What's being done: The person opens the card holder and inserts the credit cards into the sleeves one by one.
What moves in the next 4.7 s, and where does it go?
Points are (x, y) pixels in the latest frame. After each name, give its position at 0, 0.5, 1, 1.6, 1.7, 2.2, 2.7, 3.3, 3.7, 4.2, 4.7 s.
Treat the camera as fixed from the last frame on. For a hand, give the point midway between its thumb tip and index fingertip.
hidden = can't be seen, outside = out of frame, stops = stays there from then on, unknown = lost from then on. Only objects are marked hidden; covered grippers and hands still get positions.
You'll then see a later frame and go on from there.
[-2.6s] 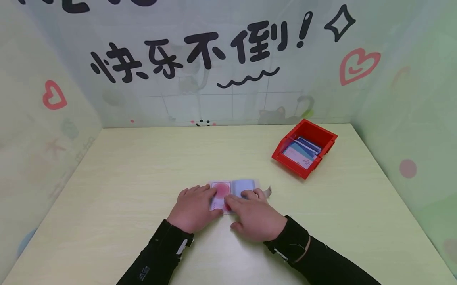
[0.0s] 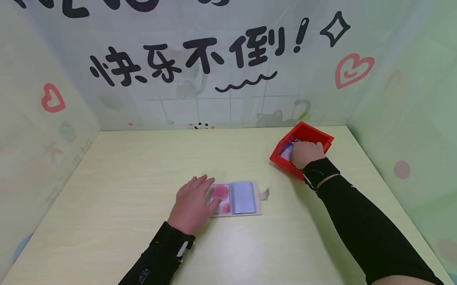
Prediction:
pink and blue floral card: (288, 154) (288, 154) (288, 154) (290, 153) (290, 153) (292, 152) (292, 152) (294, 151) (298, 143) (282, 147) (247, 168)
right hand: (291, 160) (292, 161) (291, 160) (290, 154) (290, 154) (291, 152) (294, 149) (295, 146) (298, 141) (282, 144) (250, 164)

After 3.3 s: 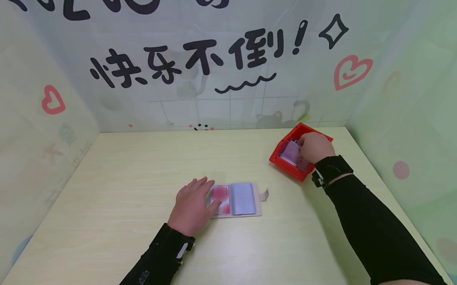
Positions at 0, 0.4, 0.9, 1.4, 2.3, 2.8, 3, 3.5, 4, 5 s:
pink and blue floral card: (292, 153) (297, 145) (280, 149) (245, 171) (226, 186) (221, 190) (221, 192) (224, 196) stops
right hand: (294, 148) (297, 142) (281, 145) (249, 165) (243, 178) (246, 190) stops

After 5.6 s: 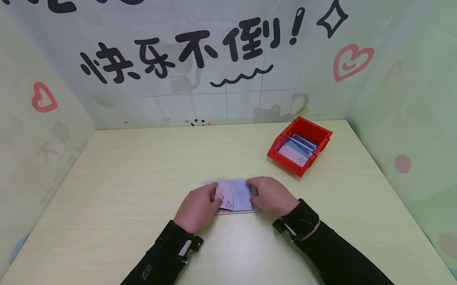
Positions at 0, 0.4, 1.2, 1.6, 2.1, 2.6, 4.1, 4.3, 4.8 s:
pink and blue floral card: (225, 194) (225, 195) (227, 193) (226, 192) (225, 190) (230, 191) (238, 193) stops
left hand: (217, 190) (219, 194) (221, 194) (221, 193) (219, 191) (222, 198) (234, 199) stops

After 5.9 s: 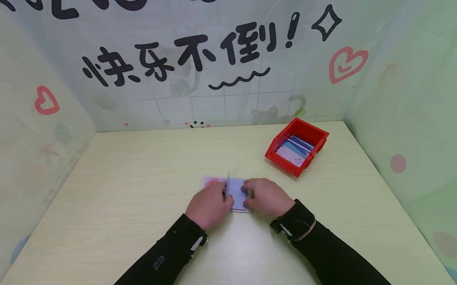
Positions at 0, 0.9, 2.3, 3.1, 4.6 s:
pink and blue floral card: (228, 186) (220, 189) (218, 191) stops
left hand: (225, 197) (212, 182) (219, 192) (217, 194) (217, 195)
right hand: (239, 195) (239, 197) (239, 197) (249, 182) (287, 157)

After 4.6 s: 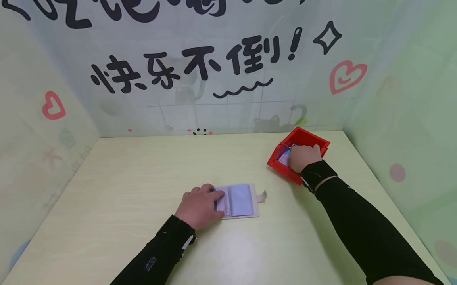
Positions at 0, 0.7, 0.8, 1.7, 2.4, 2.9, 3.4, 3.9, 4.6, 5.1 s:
pink and blue floral card: (286, 159) (286, 159) (286, 159) (287, 155) (275, 160) (253, 174) (237, 194) (234, 196) (232, 197) (230, 198)
right hand: (289, 164) (289, 163) (289, 163) (288, 155) (276, 151) (254, 167) (236, 184) (234, 188) (232, 192) (232, 193)

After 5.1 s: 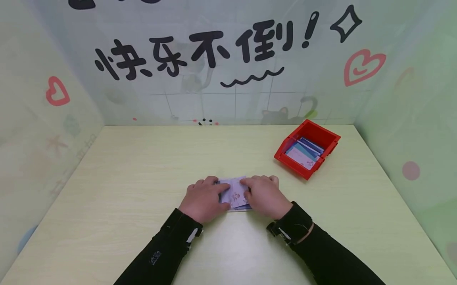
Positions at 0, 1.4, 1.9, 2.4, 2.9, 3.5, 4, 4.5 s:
pink and blue floral card: (238, 192) (235, 192) (233, 192) (233, 193) (233, 195) (232, 196) (229, 197) (227, 197)
right hand: (238, 187) (230, 198) (229, 200) (231, 203) (235, 204) (234, 205) (231, 203) (230, 203)

